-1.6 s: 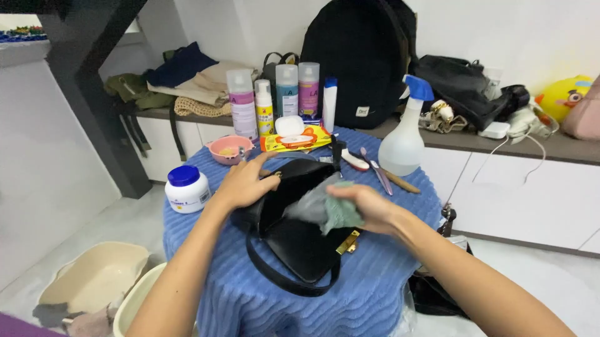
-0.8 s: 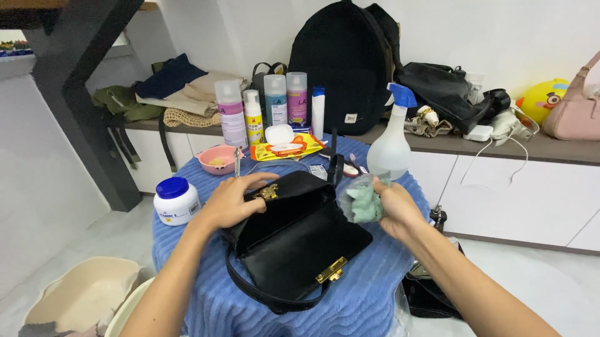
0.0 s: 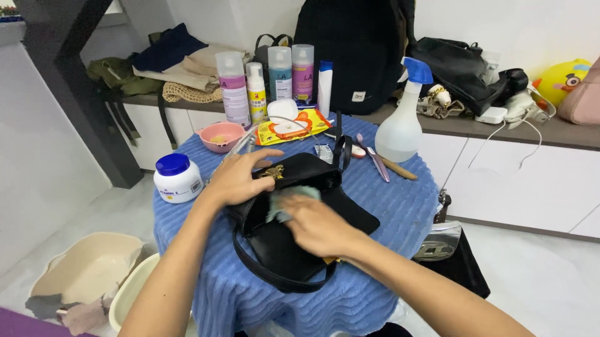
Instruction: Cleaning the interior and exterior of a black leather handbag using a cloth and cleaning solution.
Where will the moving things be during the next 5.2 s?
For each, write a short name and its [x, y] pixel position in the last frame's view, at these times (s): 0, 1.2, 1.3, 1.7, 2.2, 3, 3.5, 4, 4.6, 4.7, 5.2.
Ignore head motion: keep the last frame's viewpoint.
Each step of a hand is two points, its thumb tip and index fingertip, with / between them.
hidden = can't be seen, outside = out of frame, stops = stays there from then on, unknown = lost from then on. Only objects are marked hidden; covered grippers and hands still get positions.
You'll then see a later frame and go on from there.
black leather handbag: [298, 201] [290, 204] [289, 205] [289, 202] [295, 203] [298, 200] [289, 202] [294, 203] [302, 220] [301, 221] [304, 228]
green and grey cloth: [292, 201] [320, 199] [316, 197] [285, 209] [277, 227] [284, 226] [309, 229] [384, 168] [413, 159] [407, 164] [368, 170]
left hand: [274, 185]/[284, 156] [272, 183]/[281, 154] [272, 183]/[279, 158] [273, 183]/[277, 156] [273, 183]/[274, 157] [276, 183]/[276, 159] [275, 183]/[275, 160] [262, 176]/[275, 147] [280, 183]/[310, 159] [281, 184]/[310, 162] [337, 171]/[334, 145]
right hand: [287, 219]/[272, 211] [306, 222]/[313, 196] [287, 228]/[310, 197] [257, 249]/[292, 227] [269, 257]/[260, 229] [298, 244]/[262, 224] [307, 213]/[300, 208] [416, 134]/[374, 137] [429, 147]/[412, 141] [416, 155]/[405, 146] [390, 147]/[364, 149]

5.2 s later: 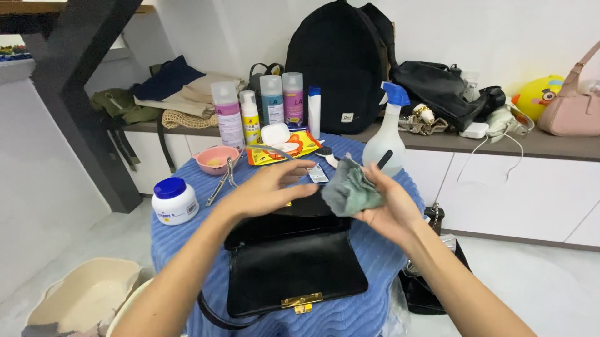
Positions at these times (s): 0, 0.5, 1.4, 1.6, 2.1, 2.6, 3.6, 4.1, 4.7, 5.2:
black leather handbag: [292, 243] [292, 243] [292, 243] [292, 243] [292, 243] [292, 243] [280, 230] [261, 227] [267, 234] [260, 224]
green and grey cloth: [351, 188] [355, 189] [354, 188] [353, 188] [337, 180] [329, 184] [267, 204] [282, 213] [299, 224] [296, 199]
left hand: [319, 190]/[318, 166] [343, 191]/[333, 172] [340, 158]/[335, 160] [338, 161]/[327, 155] [347, 180]/[340, 173] [339, 187]/[329, 170] [261, 224]/[266, 221] [307, 215]/[308, 209] [294, 213]/[302, 219] [279, 175]/[276, 178]
right hand: [369, 166]/[347, 169] [378, 168]/[349, 171] [393, 176]/[355, 171] [370, 183]/[357, 178] [351, 181]/[338, 174] [333, 186]/[329, 171] [304, 190]/[303, 186] [292, 185]/[294, 191] [290, 187]/[292, 193] [293, 181]/[300, 188]

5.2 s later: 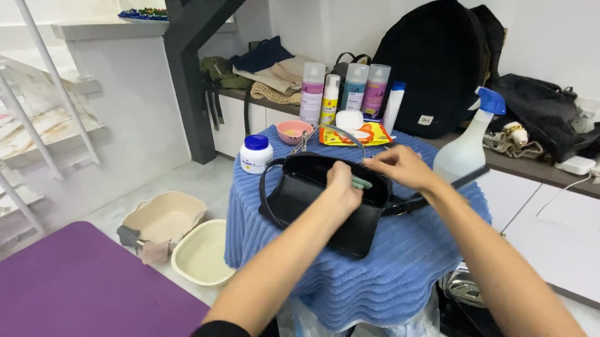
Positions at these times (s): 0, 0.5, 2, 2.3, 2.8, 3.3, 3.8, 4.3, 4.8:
black leather handbag: [323, 195] [331, 203] [337, 209] [331, 196] [330, 195] [331, 191] [327, 201] stops
green and grey cloth: [360, 183] hidden [299, 188] [330, 164] [311, 144] [338, 148] [319, 166] [298, 186] [341, 190]
left hand: [351, 156]/[346, 160] [345, 164]/[368, 165] [299, 176]/[289, 176] [337, 177]/[337, 163] [304, 148]/[319, 133] [333, 160]/[337, 163] [304, 180]/[305, 181] [297, 162]/[309, 169] [347, 215]/[348, 201]
right hand: [364, 163]/[367, 172] [361, 176]/[357, 166] [361, 201]/[352, 177] [361, 172]/[356, 172] [364, 157]/[360, 170] [357, 156]/[359, 176] [358, 164]/[360, 181] [376, 183]/[357, 175] [359, 214]/[383, 152]

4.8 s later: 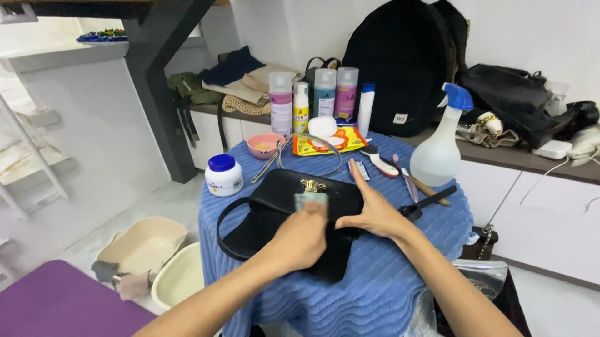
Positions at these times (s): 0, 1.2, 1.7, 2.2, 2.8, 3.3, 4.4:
green and grey cloth: [311, 203] [219, 214] [102, 255] [135, 253] [104, 287] [123, 291] [169, 263]
left hand: [319, 230]/[321, 214] [201, 195]/[220, 193] [94, 251]/[94, 253] [138, 255]/[135, 249] [84, 294]/[106, 269] [113, 295]/[124, 279] [159, 255]/[156, 268]
right hand: [332, 227]/[351, 158] [222, 219]/[229, 209] [216, 235]/[215, 235] [192, 246]/[186, 240] [115, 284]/[104, 268] [117, 300]/[115, 291] [172, 269]/[176, 277]

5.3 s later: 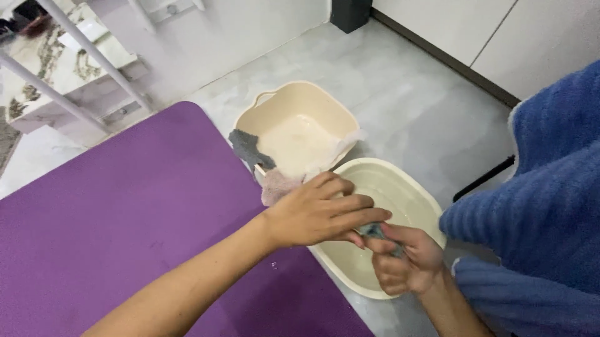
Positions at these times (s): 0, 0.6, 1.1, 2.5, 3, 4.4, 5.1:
green and grey cloth: [377, 235] [367, 218] [365, 207] [363, 218] [354, 207] [371, 233] [372, 200]
left hand: [364, 244]/[386, 211] [370, 204]/[356, 228] [361, 198]/[353, 214] [359, 203]/[347, 220] [350, 194]/[342, 216] [366, 235]/[374, 256] [368, 193]/[366, 220]
right hand: [382, 226]/[394, 250] [362, 224]/[356, 230] [371, 210]/[369, 215] [361, 236]/[371, 230] [359, 205]/[357, 211] [371, 239]/[382, 261] [372, 205]/[376, 208]

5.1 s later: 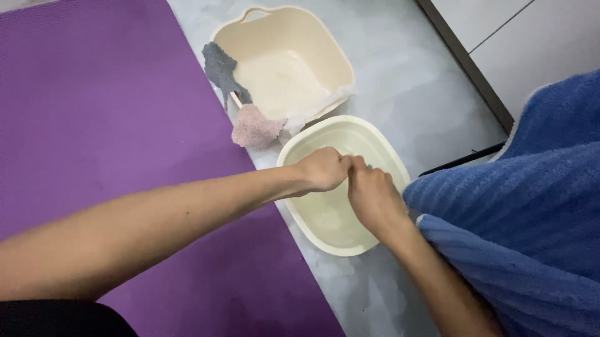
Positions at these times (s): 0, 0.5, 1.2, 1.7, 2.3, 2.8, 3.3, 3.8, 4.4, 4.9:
green and grey cloth: [354, 165] [343, 154] [360, 183] [475, 191] hidden hidden hidden hidden hidden hidden
left hand: [351, 157]/[341, 183] [343, 141]/[333, 166] [380, 159]/[356, 155] [477, 187]/[496, 154] unknown
right hand: [354, 170]/[356, 174] [353, 167]/[358, 166] [350, 184]/[359, 175] [536, 184]/[476, 147] unknown

